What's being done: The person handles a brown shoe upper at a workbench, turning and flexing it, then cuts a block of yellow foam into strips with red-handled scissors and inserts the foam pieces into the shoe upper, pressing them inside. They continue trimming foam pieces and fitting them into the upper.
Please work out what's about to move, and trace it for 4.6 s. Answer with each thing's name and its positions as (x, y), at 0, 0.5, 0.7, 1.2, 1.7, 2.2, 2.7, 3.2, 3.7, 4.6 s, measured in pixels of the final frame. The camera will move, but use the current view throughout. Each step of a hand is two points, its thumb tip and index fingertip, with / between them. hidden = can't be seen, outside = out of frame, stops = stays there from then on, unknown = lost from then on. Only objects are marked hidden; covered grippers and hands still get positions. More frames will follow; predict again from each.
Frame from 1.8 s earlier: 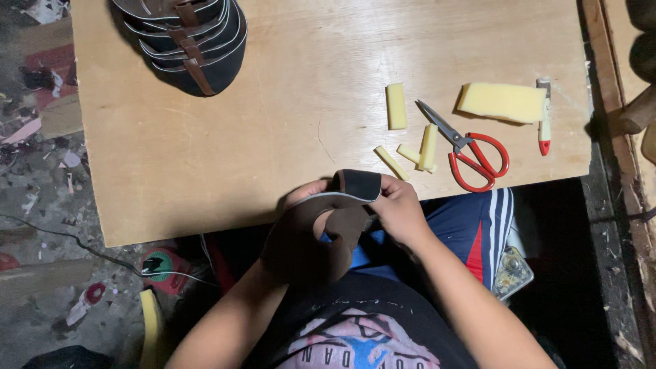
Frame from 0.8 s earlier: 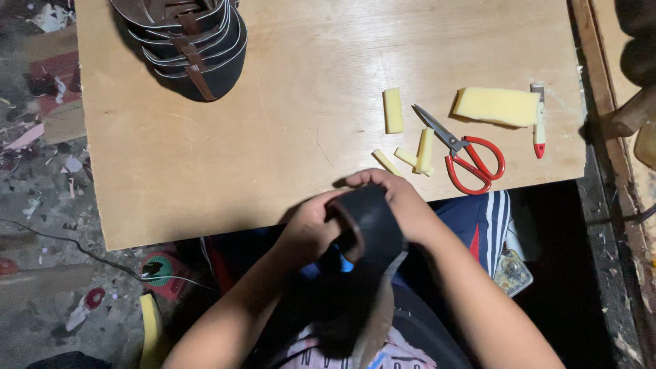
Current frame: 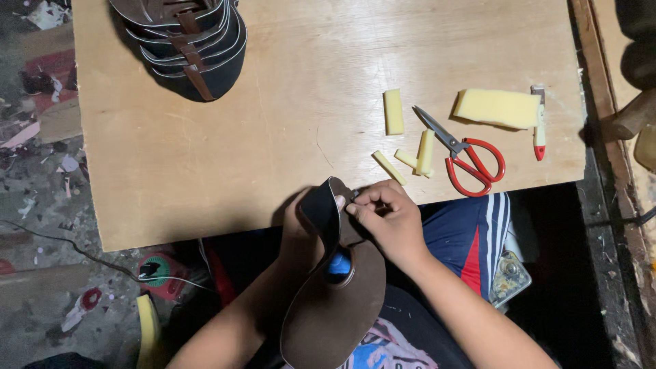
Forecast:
black shoe upper with brown lining: (336, 275) (337, 273) (338, 273) (334, 276) (334, 275) (340, 226) (399, 167) (393, 148) (408, 154) (372, 138)
left hand: (337, 202)/(335, 206) (334, 200)/(341, 201) (336, 200)/(343, 199) (333, 205)/(346, 197) (329, 200)/(338, 186) (348, 212)/(357, 192) (343, 188)/(337, 169) (330, 184)/(325, 164) (340, 184)/(330, 155) (357, 226)/(361, 205)
right hand: (352, 209)/(359, 204) (354, 209)/(360, 207) (356, 211)/(366, 206) (352, 207)/(357, 198) (351, 212)/(356, 206) (355, 205)/(356, 193) (357, 190)/(358, 180) (370, 185)/(373, 170) (362, 179)/(366, 163) (434, 194)/(393, 168)

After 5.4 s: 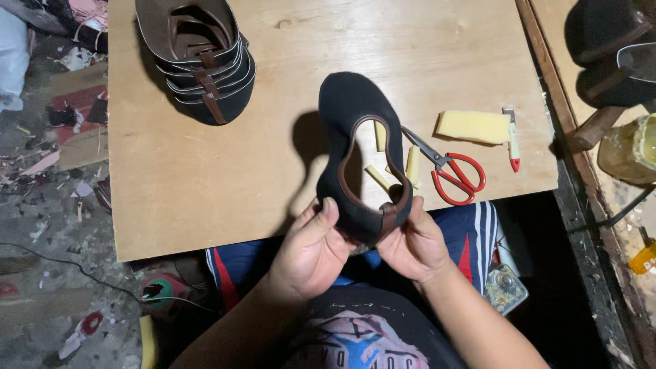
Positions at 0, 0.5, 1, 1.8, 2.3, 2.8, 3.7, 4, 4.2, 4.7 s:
black shoe upper with brown lining: (363, 156) (435, 191) (340, 268) (320, 285) (306, 221) (388, 175) (167, 10) (175, 14) (182, 18) (182, 18)
black shoe upper with brown lining: (620, 78) (620, 78) (620, 78) (620, 78) (620, 78) (620, 78) (620, 78) (620, 78) (620, 78) (638, 72)
left hand: (327, 208)/(353, 188) (329, 201)/(348, 203) (329, 220)/(331, 211) (347, 226)/(350, 226) (340, 219)/(356, 211) (338, 203)/(333, 193) (166, 29)/(168, 30) (168, 41)/(167, 39) (164, 52)/(137, 27) (290, 216)/(289, 206)
right hand: (417, 202)/(381, 191) (394, 238)/(385, 217) (383, 224)/(377, 199) (360, 227)/(362, 219) (366, 213)/(365, 204) (356, 202)/(359, 197) (397, 231)/(392, 222) (391, 239)/(387, 229) (411, 218)/(409, 209) (610, 90)/(645, 66)

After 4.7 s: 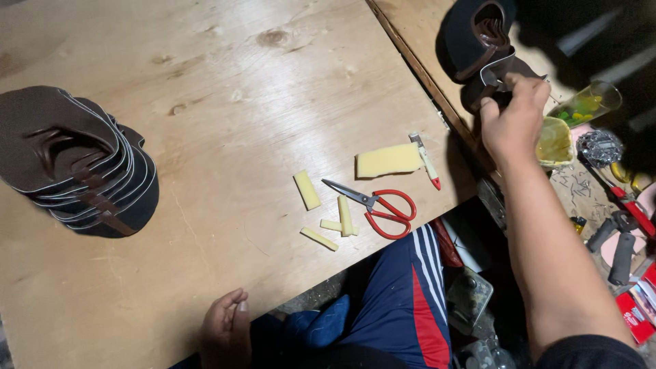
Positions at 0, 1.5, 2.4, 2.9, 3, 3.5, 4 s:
black shoe upper with brown lining: (502, 82) (203, 241) (251, 250) (247, 257) (249, 257) (229, 255) (201, 255)
red-handled scissors: (373, 205) (366, 228) (306, 304) (303, 305) (304, 305) (309, 309) (385, 188)
left hand: (243, 297)/(240, 286) (234, 282)/(234, 274) (248, 273)/(236, 252) (243, 274)/(235, 262) (242, 276)/(242, 264) (240, 273)/(213, 257) (259, 283)/(238, 268)
right hand: (487, 102)/(505, 78) (383, 252)/(378, 239) (316, 326)/(312, 319) (310, 325)/(314, 324) (311, 325)/(314, 323) (315, 333)/(329, 325) (393, 203)/(399, 181)

